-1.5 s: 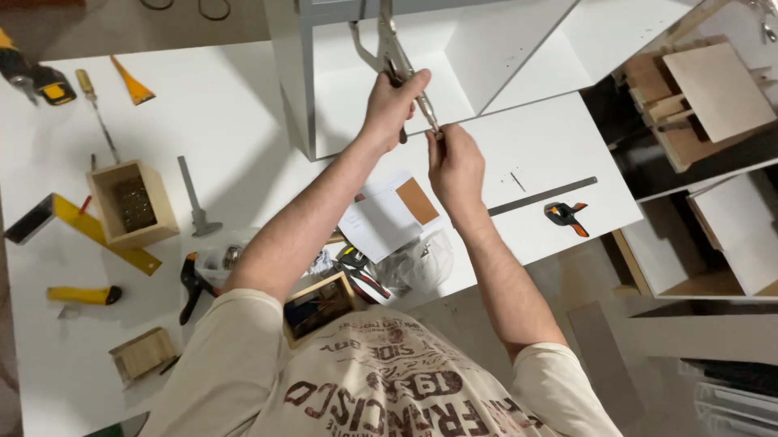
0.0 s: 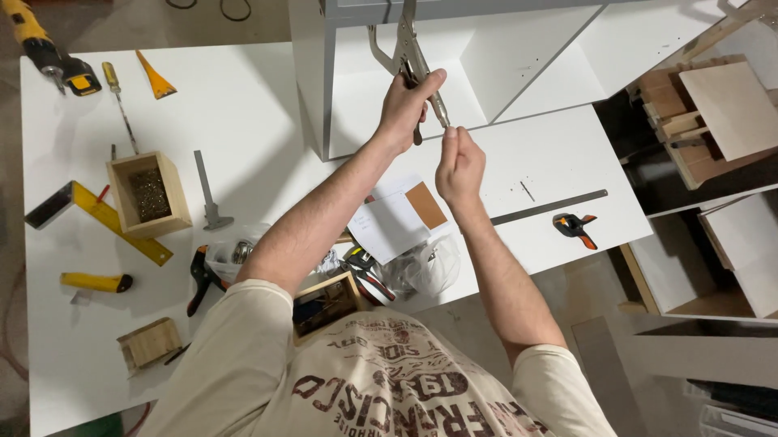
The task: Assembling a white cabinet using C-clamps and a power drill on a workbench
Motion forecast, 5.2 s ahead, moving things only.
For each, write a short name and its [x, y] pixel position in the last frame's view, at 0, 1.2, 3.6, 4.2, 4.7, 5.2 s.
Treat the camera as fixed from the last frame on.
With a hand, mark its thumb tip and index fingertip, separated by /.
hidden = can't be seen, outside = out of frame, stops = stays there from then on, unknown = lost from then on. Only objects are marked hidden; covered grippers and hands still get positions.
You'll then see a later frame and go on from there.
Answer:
steel locking C-clamp pliers: [412, 52] [407, 51] [426, 56] stops
right hand: [453, 130]/[454, 157] [448, 117]/[440, 140] [443, 108]/[431, 108] stops

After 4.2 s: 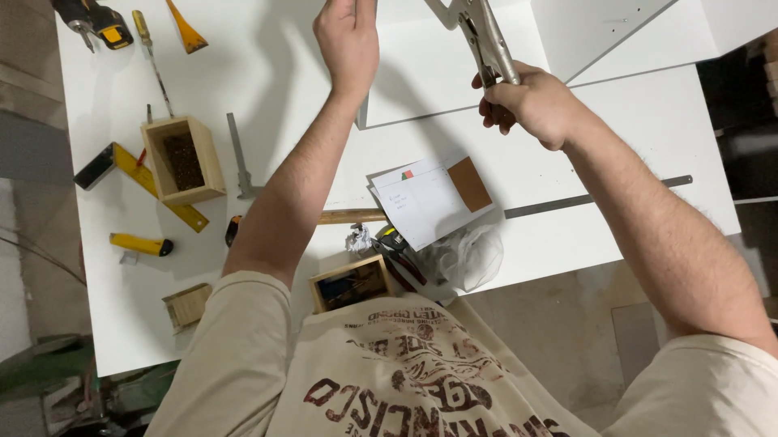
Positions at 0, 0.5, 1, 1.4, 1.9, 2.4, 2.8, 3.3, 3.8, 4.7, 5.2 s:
steel locking C-clamp pliers: [481, 27] [480, 25] [480, 28] [480, 32] [480, 29] [477, 25] [468, 21] [461, 24] stops
left hand: outside/[347, 23] outside/[361, 13] outside/[358, 25] outside/[361, 25] unknown
right hand: [494, 96]/[480, 93] [492, 98]/[479, 92] [487, 99]/[476, 93] [487, 100]/[476, 93] [486, 101]/[475, 93] [491, 100]/[480, 104] [484, 100]/[498, 93] [516, 123]/[501, 148] [505, 129]/[518, 158] [497, 135]/[509, 133] [500, 127]/[514, 139]

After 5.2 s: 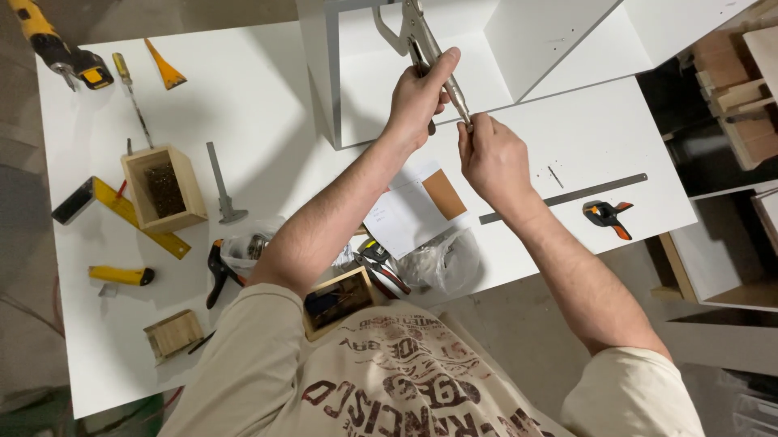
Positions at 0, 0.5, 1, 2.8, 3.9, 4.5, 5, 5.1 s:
steel locking C-clamp pliers: [419, 40] [419, 36] [420, 38] [440, 47] [407, 52] stops
right hand: [463, 126]/[477, 136] [429, 101]/[430, 80] [428, 101]/[432, 107] [468, 61]/[454, 91] [573, 329]/[562, 329] [664, 217]/[652, 221] unknown

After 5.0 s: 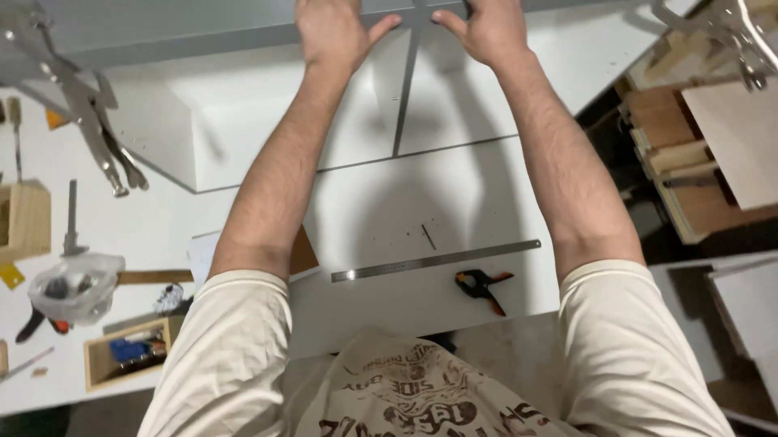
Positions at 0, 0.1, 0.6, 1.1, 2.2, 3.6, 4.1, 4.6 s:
drill bit with orange collar: hidden hidden hidden hidden hidden [16, 394] [6, 372] outside
left hand: [400, 19]/[347, 3] [398, 18]/[347, 9] [367, 234]/[367, 248] outside outside [11, 411]/[27, 399] outside/[14, 368] outside

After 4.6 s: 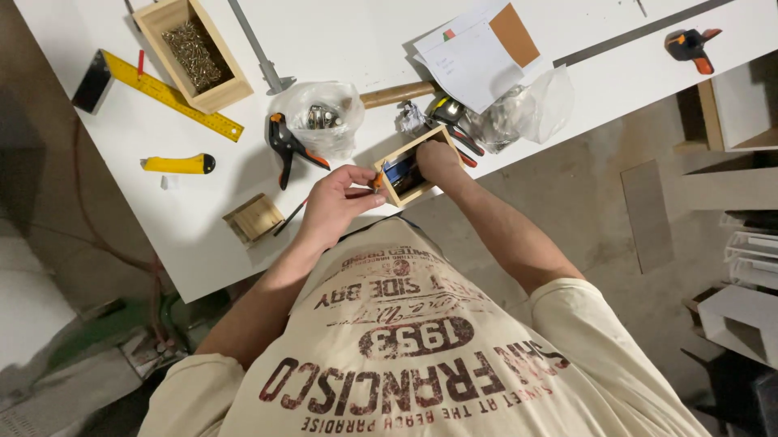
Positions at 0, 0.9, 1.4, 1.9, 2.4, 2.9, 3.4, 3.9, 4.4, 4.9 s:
drill bit with orange collar: [378, 180] [378, 169] [383, 161] [392, 150] [389, 167] [391, 163] [384, 168] [394, 167] [400, 154] [425, 151]
left hand: [383, 204]/[374, 175] [388, 194]/[377, 168] [387, 180]/[385, 161] [397, 166]/[396, 147] [398, 177]/[388, 165] [397, 174]/[388, 163] [391, 175]/[381, 165] [402, 180]/[396, 169] [403, 168]/[400, 152] [428, 169]/[425, 148]
right hand: [425, 161]/[428, 164] [424, 159]/[428, 163] [430, 159]/[432, 156] [423, 173]/[420, 158] [442, 182]/[440, 175] [417, 158]/[418, 160] [419, 162]/[420, 166] [418, 161]/[418, 166] [438, 162]/[435, 148] [452, 177]/[451, 164]

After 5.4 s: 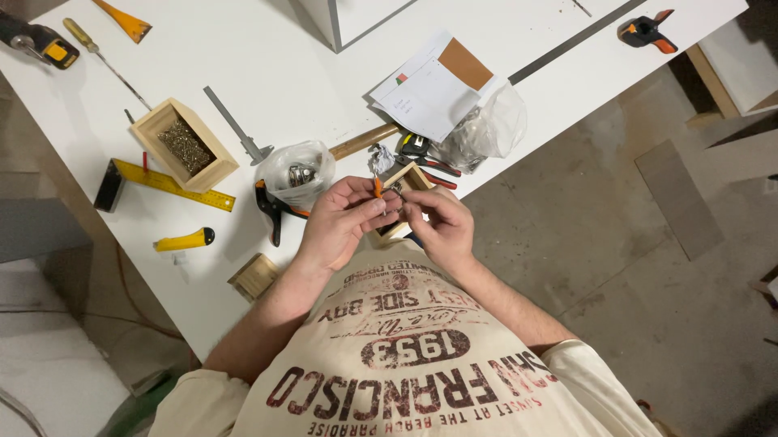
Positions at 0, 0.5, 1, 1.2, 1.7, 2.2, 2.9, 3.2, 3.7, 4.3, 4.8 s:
drill bit with orange collar: [377, 187] [381, 194] [378, 192] [379, 198] [381, 230] [361, 256] [343, 229] [343, 132] outside outside outside
small dark hex key: [400, 198] [399, 208] [390, 209] [391, 212] hidden hidden hidden hidden hidden hidden outside
left hand: [383, 203]/[379, 184] [383, 209]/[378, 194] [378, 208]/[379, 191] [380, 211]/[383, 195] [379, 239]/[387, 231] [365, 268]/[368, 275] [340, 237]/[344, 244] [336, 144]/[345, 154] outside outside outside
right hand: [405, 205]/[406, 191] [406, 214]/[403, 205] [398, 219]/[394, 213] [394, 216]/[391, 217] [382, 242]/[384, 263] [361, 273]/[362, 291] [328, 258]/[353, 261] [334, 165]/[356, 163] outside outside outside

